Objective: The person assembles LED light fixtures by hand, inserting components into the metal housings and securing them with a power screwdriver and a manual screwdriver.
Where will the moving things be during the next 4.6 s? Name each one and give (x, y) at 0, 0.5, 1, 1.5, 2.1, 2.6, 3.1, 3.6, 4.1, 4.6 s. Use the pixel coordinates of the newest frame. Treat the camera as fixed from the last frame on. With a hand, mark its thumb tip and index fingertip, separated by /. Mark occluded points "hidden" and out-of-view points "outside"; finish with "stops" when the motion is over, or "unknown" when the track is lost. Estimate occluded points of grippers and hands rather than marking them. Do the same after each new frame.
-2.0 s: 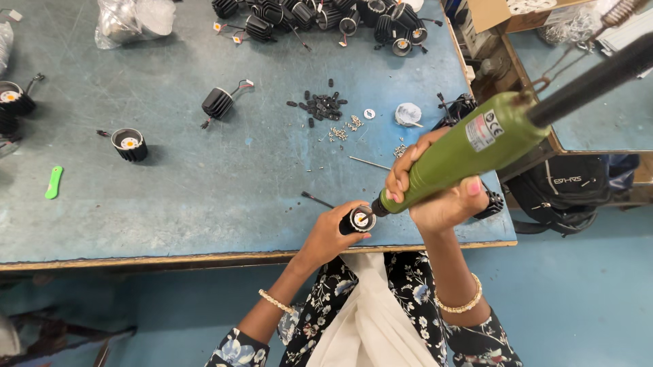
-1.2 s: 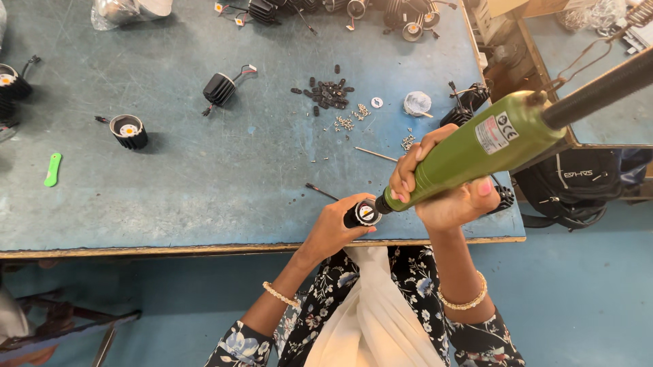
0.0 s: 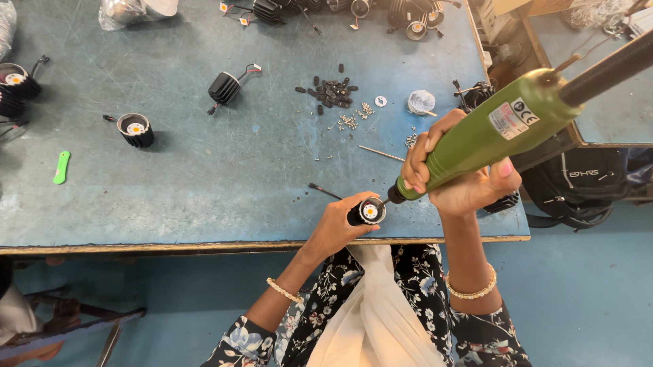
green power screwdriver: (487, 138) (485, 135) (480, 138) (465, 143) (576, 102) (541, 61) stops
black finned LED housing with cable: (367, 212) (368, 212) (367, 211) (368, 211) (367, 216) (339, 204) (249, 165) (331, 208) (344, 212) (347, 213)
left hand: (378, 229)/(376, 196) (378, 228)/(376, 195) (377, 228)/(376, 195) (378, 228)/(375, 197) (377, 231)/(374, 199) (355, 212)/(334, 193) (239, 179)/(232, 158) (313, 210)/(331, 200) (349, 231)/(349, 195) (359, 235)/(353, 191)
right hand: (511, 163)/(437, 152) (510, 162)/(436, 152) (500, 168)/(432, 153) (490, 169)/(422, 153) (628, 148)/(511, 128) (524, 226)/(492, 195) (400, 211)/(364, 216) (334, 215)/(330, 189) (361, 204)/(356, 194) (364, 200)/(364, 196)

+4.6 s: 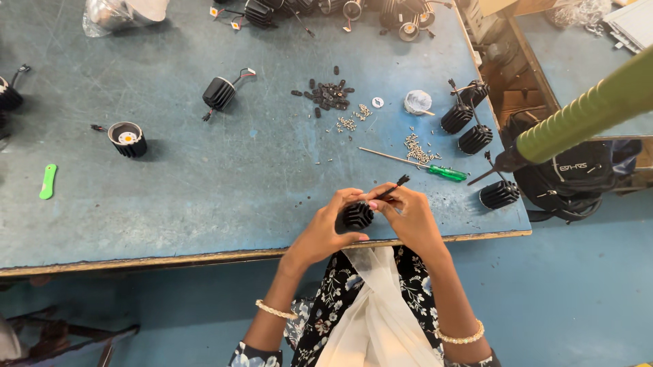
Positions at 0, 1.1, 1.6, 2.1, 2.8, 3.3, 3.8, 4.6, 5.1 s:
black finned LED housing with cable: (355, 216) (358, 220) (361, 226) (363, 227) (364, 223) (351, 229) (348, 220) (362, 221) (360, 225)
small black plastic clip: hidden hidden hidden hidden hidden hidden hidden (374, 197) (369, 221)
left hand: (369, 238)/(360, 194) (368, 230)/(362, 204) (369, 238)/(362, 219) (369, 240)/(365, 224) (371, 230)/(366, 212) (357, 235)/(356, 219) (356, 231)/(351, 220) (364, 237)/(366, 230) (363, 236)/(370, 232)
right hand: (372, 203)/(371, 199) (375, 240)/(373, 235) (385, 242)/(383, 237) (383, 242)/(379, 239) (384, 237)/(383, 235) (362, 225)/(360, 210) (352, 100)/(351, 91) (378, 201)/(377, 191) (376, 225)/(372, 213)

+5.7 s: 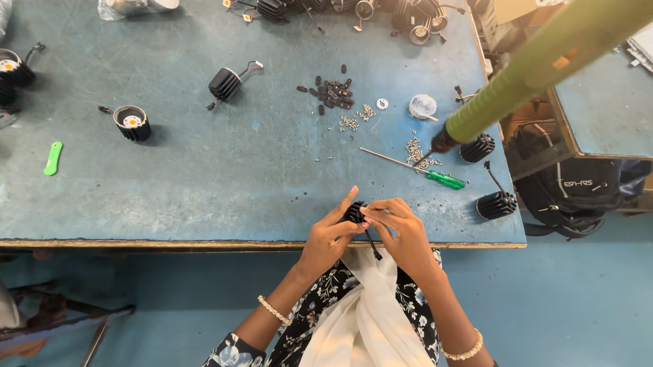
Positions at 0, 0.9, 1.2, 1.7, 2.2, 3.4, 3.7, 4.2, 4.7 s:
green power screwdriver: (541, 66) (541, 66) (541, 66) (541, 66) (541, 66) (541, 66) (541, 66) outside outside
tiny silver screw: hidden hidden hidden hidden hidden hidden (445, 116) (414, 122) (432, 141)
left hand: (358, 227)/(359, 229) (360, 221)/(363, 209) (361, 221)/(365, 212) (365, 221)/(365, 214) stops
right hand: (372, 223)/(363, 209) (367, 222)/(364, 217) (370, 225)/(365, 217) (386, 130)/(385, 124) (377, 129)/(380, 127) (466, 133)/(468, 133) (444, 117)/(447, 118) (414, 125)/(417, 122) (431, 146)/(439, 144)

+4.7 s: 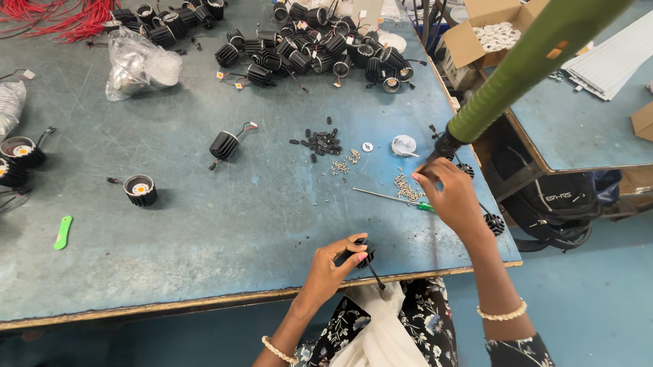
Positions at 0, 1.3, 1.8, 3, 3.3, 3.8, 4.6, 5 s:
green power screwdriver: (531, 63) (513, 130) (496, 172) (450, 172) (442, 169) (428, 170) (447, 170) (446, 175)
tiny silver screw: (413, 173) (429, 211) (376, 236) (360, 219) hidden hidden hidden hidden
left hand: (363, 255)/(363, 252) (362, 256)/(363, 250) (365, 256)/(365, 246) (367, 256)/(367, 247) (370, 267)/(367, 249) stops
right hand: (413, 178)/(420, 175) (508, 155)/(480, 121) (529, 196)/(464, 178) (460, 198)/(425, 182) (441, 198)/(416, 185) (433, 204)/(409, 183) (443, 199)/(415, 182) (438, 202)/(412, 185)

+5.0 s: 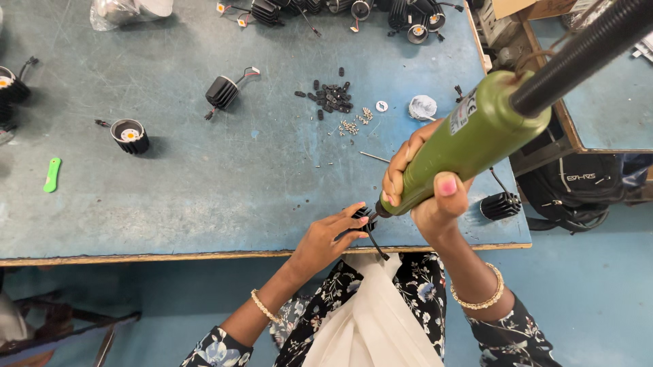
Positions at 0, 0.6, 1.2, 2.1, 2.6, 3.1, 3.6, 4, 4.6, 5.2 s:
green power screwdriver: (461, 145) (460, 139) (458, 135) (487, 131) (476, 131) (469, 135) (466, 130) (470, 130) (457, 141) (469, 139)
right hand: (445, 177)/(418, 153) (445, 169)/(416, 148) (441, 163)/(415, 145) (481, 159)/(438, 145) (465, 156)/(430, 141) (454, 162)/(429, 142) (448, 155)/(425, 138) (454, 154)/(427, 141) (439, 167)/(417, 148) (451, 165)/(424, 147)

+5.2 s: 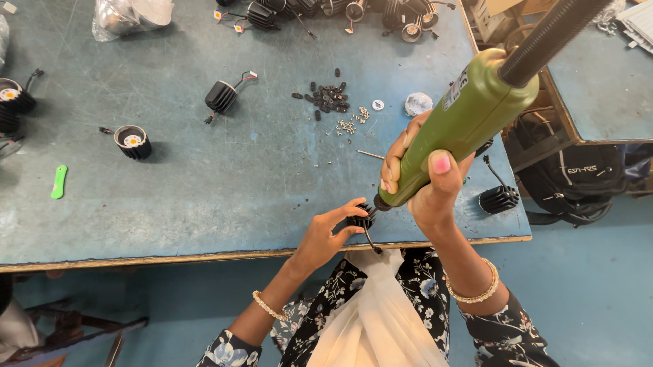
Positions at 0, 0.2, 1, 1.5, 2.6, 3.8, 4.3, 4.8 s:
green power screwdriver: (455, 127) (457, 130) (442, 133) (432, 133) (441, 128) (448, 134) (439, 135) (440, 134)
right hand: (438, 153)/(415, 139) (439, 155)/(418, 139) (426, 158)/(405, 145) (415, 160)/(394, 146) (424, 154)/(402, 141) (433, 166)/(407, 147) (425, 164)/(401, 147) (425, 160)/(399, 146)

